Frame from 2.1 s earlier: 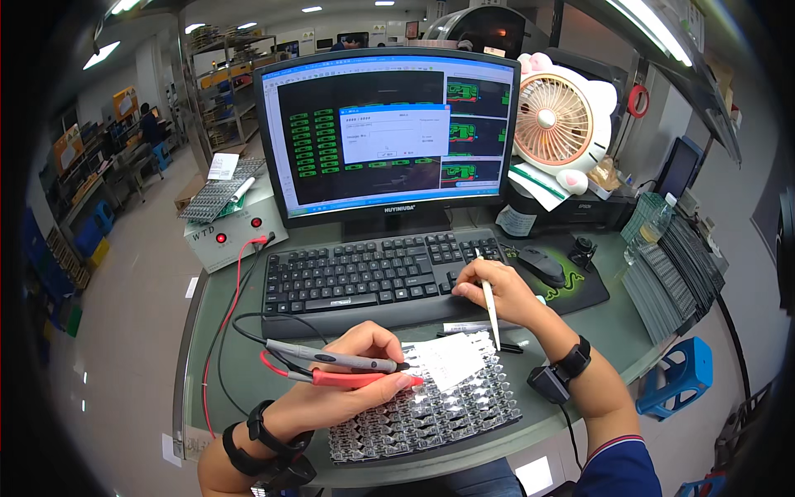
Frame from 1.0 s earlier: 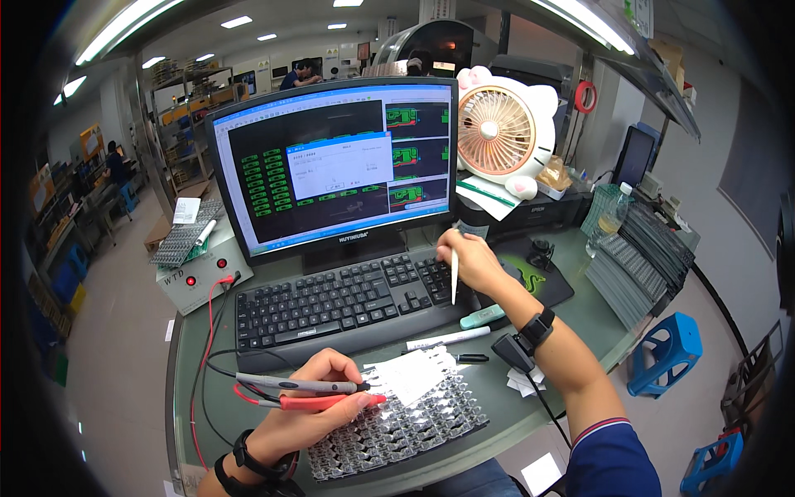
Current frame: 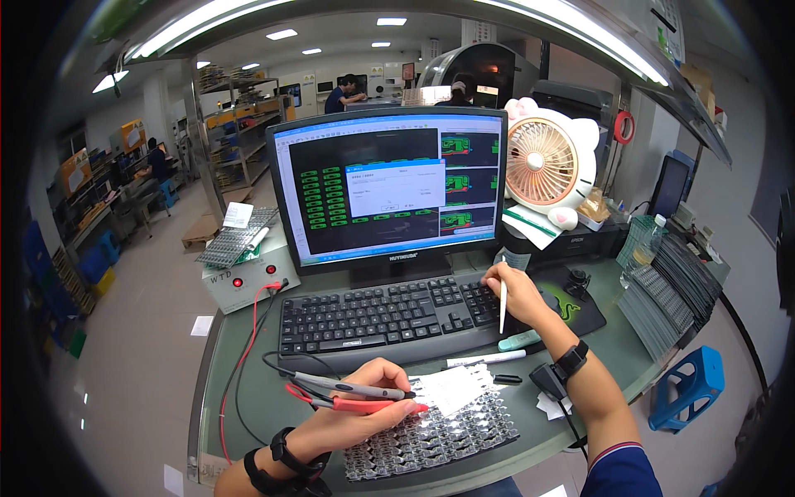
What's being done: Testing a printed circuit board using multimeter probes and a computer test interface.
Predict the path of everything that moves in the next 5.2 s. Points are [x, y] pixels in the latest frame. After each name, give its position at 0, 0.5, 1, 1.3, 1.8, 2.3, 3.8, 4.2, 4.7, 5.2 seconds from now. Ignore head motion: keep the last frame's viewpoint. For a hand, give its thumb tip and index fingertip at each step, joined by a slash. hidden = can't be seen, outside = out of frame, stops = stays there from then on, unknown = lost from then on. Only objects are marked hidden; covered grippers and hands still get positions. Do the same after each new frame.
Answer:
red multimeter probe: [370, 406] [367, 403] [369, 407] [369, 407] [367, 409] hidden [313, 354] [332, 359] stops
gray multimeter probe: [358, 389] [354, 387] [355, 390] [356, 389] [353, 391] hidden [296, 338] [321, 343] [319, 337] [321, 333]
white-handled craft knife: [503, 301] [512, 299] [514, 301] [514, 301] [528, 306] [499, 317] [531, 307] [528, 308] [520, 351] [474, 419]
right hand: [487, 285]/[488, 283] [499, 277]/[500, 269] [502, 279]/[502, 273] [501, 281]/[501, 275] [505, 282]/[504, 287] [475, 296]/[478, 295] [514, 285]/[515, 290] [514, 285]/[514, 286] [487, 368]/[469, 322] [466, 466]/[428, 392]

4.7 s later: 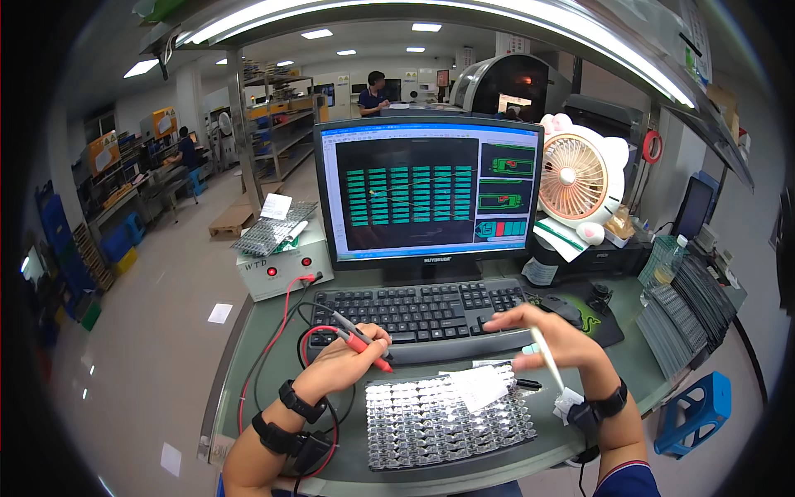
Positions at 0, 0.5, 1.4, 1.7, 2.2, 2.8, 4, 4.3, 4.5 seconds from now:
red multimeter probe: [365, 349] [366, 348] [330, 341] [340, 385] [348, 402] [346, 405] [326, 354] [345, 363] [316, 337]
gray multimeter probe: [353, 329] [355, 326] [318, 317] [338, 363] [351, 378] [346, 379] [313, 321] [336, 343] [311, 316]
white-handled craft knife: [547, 357] [499, 419] [503, 414] [505, 413] [505, 414] hidden [532, 379] [501, 375] [537, 361]
flexible circuit panel with paper label: [447, 417] [443, 420] [441, 417] [442, 421] [437, 422] hidden [434, 362] [395, 328] [391, 319]
left hand: [385, 340]/[386, 345] [383, 339]/[384, 344] [349, 328]/[360, 336] [370, 411]/[382, 393] [385, 432]/[392, 417] [380, 432]/[388, 420] [350, 336]/[392, 323] [331, 337]/[393, 337] [303, 306]/[353, 325]
right hand: [515, 371]/[501, 326] [486, 464]/[457, 389] [491, 455]/[460, 390] stops

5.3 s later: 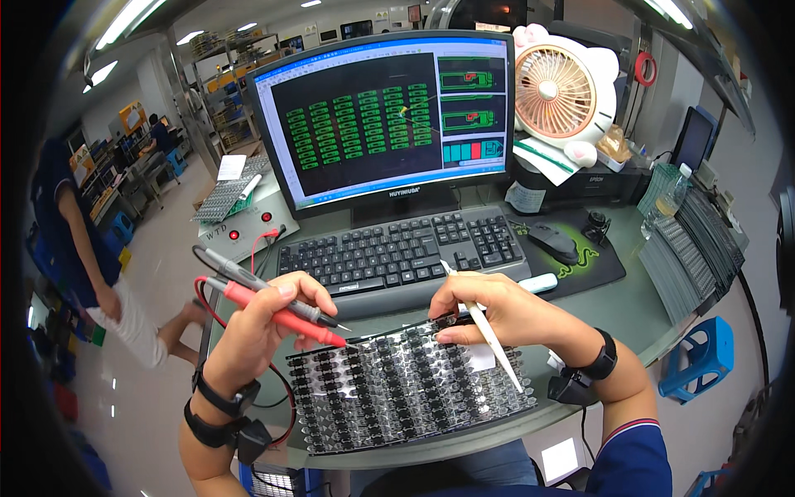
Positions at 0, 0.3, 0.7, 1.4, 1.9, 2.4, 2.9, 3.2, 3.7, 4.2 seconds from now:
red multimeter probe: [281, 314] [332, 379] [352, 396] [349, 382] [351, 375] [354, 380] [349, 378] [354, 384] [354, 389] [356, 391]
gray multimeter probe: [267, 292] [323, 359] [337, 372] [330, 363] [336, 357] [339, 362] [332, 359] [337, 364] [333, 371] [333, 374]
white-handled craft knife: [487, 333] [484, 333] [485, 335] [487, 344] [541, 353] [566, 310] [538, 385] [526, 398] [518, 416] [519, 417]
left hand: [291, 284]/[329, 310] [380, 378]/[390, 373] [404, 403]/[401, 389] [396, 384]/[390, 365] [398, 377]/[391, 358] [399, 378]/[393, 361] [397, 377]/[391, 358] [400, 376]/[394, 364] [404, 384]/[398, 367] [405, 385]/[398, 368]
right hand: [442, 343]/[441, 316] [445, 351]/[443, 321] [450, 353]/[449, 325] [457, 359]/[458, 334] [465, 348]/[461, 312] [516, 294]/[505, 298] [465, 383]/[465, 362] [454, 395]/[466, 379] [451, 402]/[469, 392] [453, 401]/[471, 392]

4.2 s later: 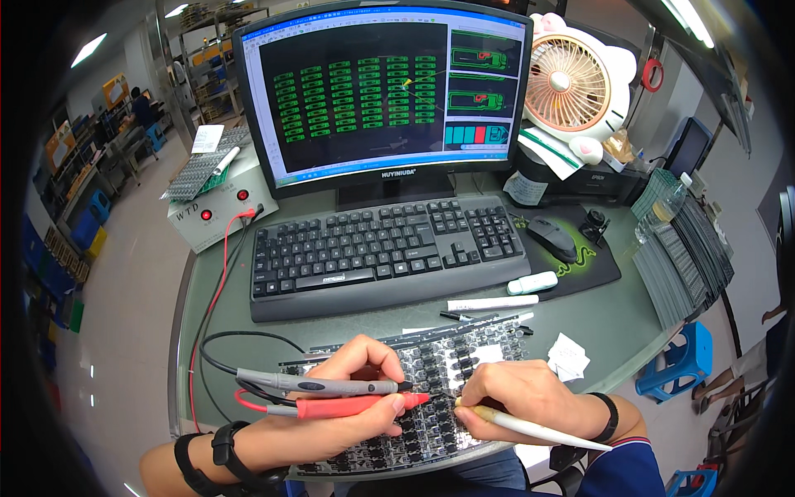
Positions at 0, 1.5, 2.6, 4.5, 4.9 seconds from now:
red multimeter probe: [350, 406] [254, 422] [260, 444] hidden hidden
gray multimeter probe: [323, 386] [426, 277] [464, 251] [368, 272] [364, 263]
white-handled craft knife: [532, 429] [465, 321] [515, 272] [393, 295] [393, 278]
flexible circuit panel with paper label: [414, 401] [414, 401] [397, 329] [148, 322] [187, 318]
left hand: [409, 399]/[397, 377] [281, 413]/[282, 431] [412, 481]/[384, 425] [109, 366]/[102, 314] [138, 353]/[143, 312]
right hand: [459, 412]/[480, 403] [412, 312]/[418, 292] [443, 281]/[451, 285] [361, 290]/[373, 277] [361, 279]/[376, 272]

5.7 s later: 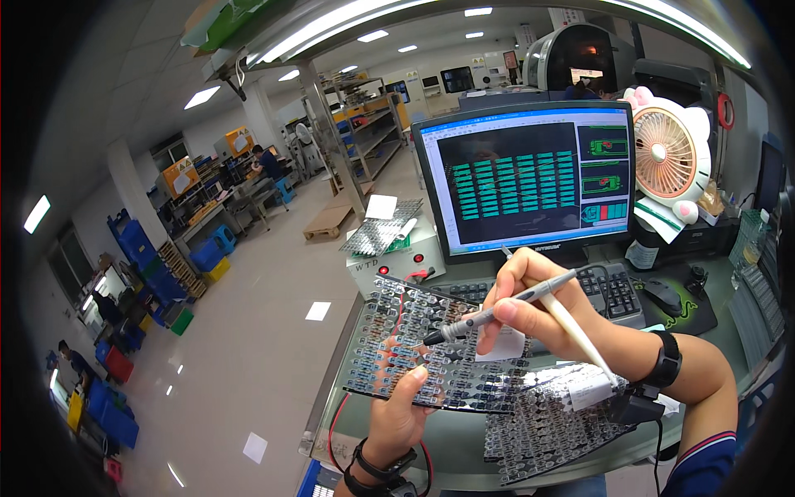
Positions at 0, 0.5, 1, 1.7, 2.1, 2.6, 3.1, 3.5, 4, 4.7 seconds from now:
red multimeter probe: [391, 348] [392, 353] [392, 354] [412, 395] [325, 374] [458, 368] [434, 413] [434, 413] [434, 413] hidden
gray multimeter probe: [501, 308] [503, 305] [506, 302] [594, 323] [613, 289] [466, 348] [448, 410] [448, 410] [448, 411] hidden
white-handled craft knife: [568, 323] [570, 320] [571, 317] [642, 328] [655, 327] [608, 339] [602, 411] stops
flexible circuit panel with paper label: [441, 348] [440, 348] [443, 348] [531, 387] [561, 409] [561, 409] [550, 413] [549, 413] [548, 414] hidden
left hand: [416, 373]/[396, 334] [422, 371]/[401, 335] [422, 370]/[402, 334] [429, 407]/[436, 383] [338, 391]/[313, 341] [486, 382]/[507, 394] [466, 436]/[500, 454] unknown

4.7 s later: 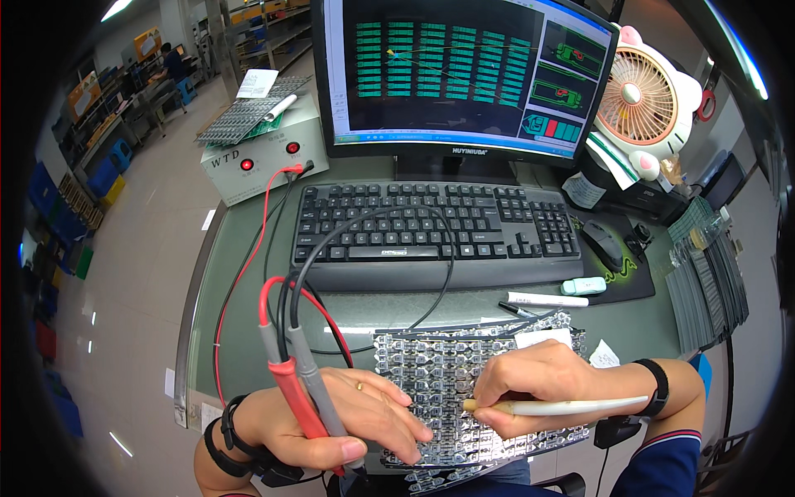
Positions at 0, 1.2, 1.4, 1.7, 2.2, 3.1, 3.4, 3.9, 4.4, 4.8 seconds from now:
red multimeter probe: hidden [302, 406] [278, 379] [325, 341] [341, 288] [200, 277] [302, 278] [328, 296] [328, 293] [319, 355]
gray multimeter probe: hidden [323, 398] [285, 360] [329, 322] [347, 269] [194, 251] [290, 252] [324, 276] [322, 276] [292, 326]
white-handled craft knife: [555, 406] [558, 407] [627, 377] [620, 423] [590, 425] [579, 272] [585, 281] [584, 278] [589, 274] [619, 286]
flexible circuit panel with paper label: hidden [474, 397] [490, 396] [493, 399] [487, 388] [479, 377] stops
right hand: [478, 419]/[493, 406] [481, 417]/[492, 401] [566, 382]/[552, 361] [573, 450]/[608, 401] [558, 431]/[585, 415] [559, 242]/[555, 241] [569, 243]/[564, 246] [570, 243]/[566, 246] [575, 235]/[571, 238] [594, 246]/[589, 242]

